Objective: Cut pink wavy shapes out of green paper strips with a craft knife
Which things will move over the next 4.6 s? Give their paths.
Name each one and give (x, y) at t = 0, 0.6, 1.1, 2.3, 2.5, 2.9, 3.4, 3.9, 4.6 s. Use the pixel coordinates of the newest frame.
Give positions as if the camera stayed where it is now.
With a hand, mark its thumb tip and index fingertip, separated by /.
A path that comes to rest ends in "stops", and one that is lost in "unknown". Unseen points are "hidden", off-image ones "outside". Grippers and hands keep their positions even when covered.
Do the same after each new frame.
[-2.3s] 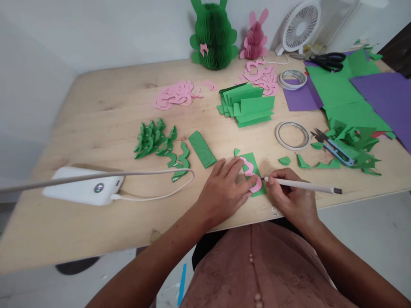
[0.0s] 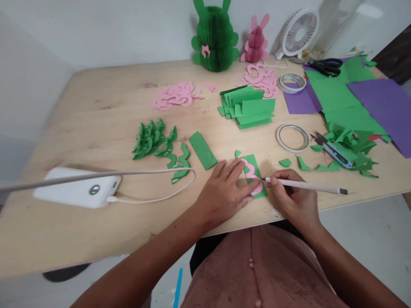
right hand: (272, 179)/(271, 183) (270, 179)/(270, 183) (270, 180)/(270, 183) (271, 180)/(271, 184) (270, 180)/(271, 183) (271, 181)/(271, 184) (272, 183)/(272, 187) (273, 185)/(274, 189) (274, 185)/(274, 191)

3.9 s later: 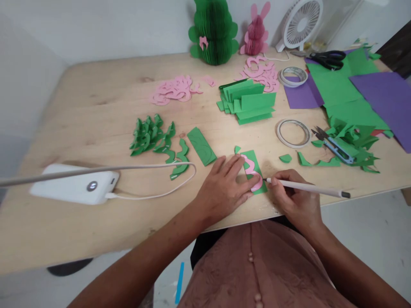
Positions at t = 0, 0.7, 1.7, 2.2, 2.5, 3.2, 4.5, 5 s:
white pen-shaped tool with a dark end: (307, 187) (308, 188) (297, 215) (290, 219) (290, 220) (309, 201) (301, 202) (300, 203)
right hand: (272, 180)/(273, 185) (274, 181)/(274, 187) (269, 190)/(261, 181) (267, 191)/(261, 184) (268, 192)/(261, 184) (269, 192)/(270, 192) (266, 192)/(266, 196) (264, 193)/(264, 196)

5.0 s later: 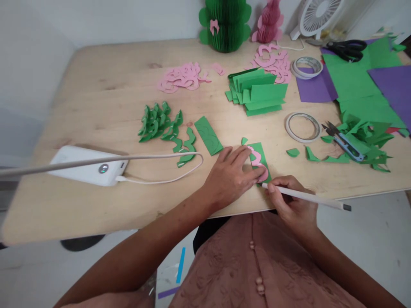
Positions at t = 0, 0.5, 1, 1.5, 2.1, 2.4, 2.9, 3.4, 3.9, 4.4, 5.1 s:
right hand: (270, 184)/(270, 188) (269, 185)/(270, 190) (270, 185)/(271, 190) (271, 185)/(270, 190) (274, 186)/(273, 191) (275, 185)/(274, 189) (271, 185)/(271, 190) (272, 185)/(271, 189) (274, 185)/(273, 189) (276, 184)/(275, 188) (278, 183)/(278, 187)

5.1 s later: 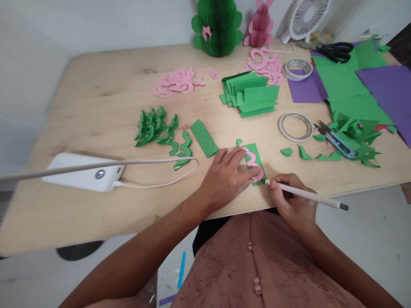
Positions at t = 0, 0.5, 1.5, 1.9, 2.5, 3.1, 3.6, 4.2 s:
white pen-shaped tool with a dark end: (306, 194) (310, 193) (291, 212) (303, 200) (298, 201) stops
right hand: (272, 182)/(273, 186) (275, 179)/(276, 183) (268, 189)/(259, 178) (268, 185)/(269, 187) (265, 186)/(266, 192) stops

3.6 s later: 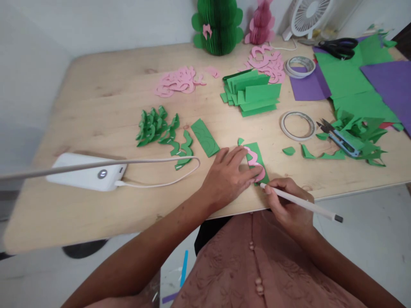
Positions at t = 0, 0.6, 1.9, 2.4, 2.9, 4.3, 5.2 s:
white pen-shaped tool with a dark end: (300, 202) (302, 201) (304, 200) (302, 200) (304, 201) (307, 200) (308, 199)
right hand: (267, 187)/(268, 190) (270, 185)/(270, 190) (270, 184)/(272, 191) (270, 185)/(270, 190) (271, 185)/(271, 191) (274, 184)/(274, 188) (275, 182)/(276, 187)

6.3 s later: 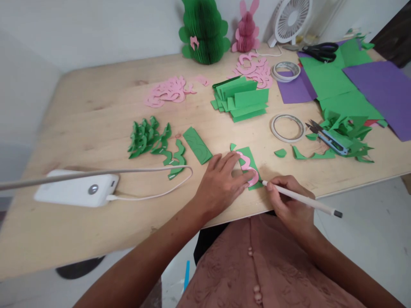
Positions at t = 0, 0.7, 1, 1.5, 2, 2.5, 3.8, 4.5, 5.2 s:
white pen-shaped tool with a dark end: (301, 198) (300, 198) (299, 197) (301, 195) (298, 178) (300, 179) (290, 194) (285, 197) (284, 197)
left hand: (246, 182)/(253, 175) (245, 182)/(253, 175) (244, 182)/(253, 175) (245, 181)/(254, 174) (245, 182)/(254, 173) (246, 181)/(254, 173) (246, 182)/(254, 173) (245, 181)/(252, 173) (243, 179)/(250, 165)
right hand: (270, 184)/(270, 188) (269, 182)/(270, 187) (269, 181)/(270, 185) (270, 180)/(271, 183) (265, 172)/(267, 175) (267, 172)/(269, 176) (264, 178)/(259, 171) stops

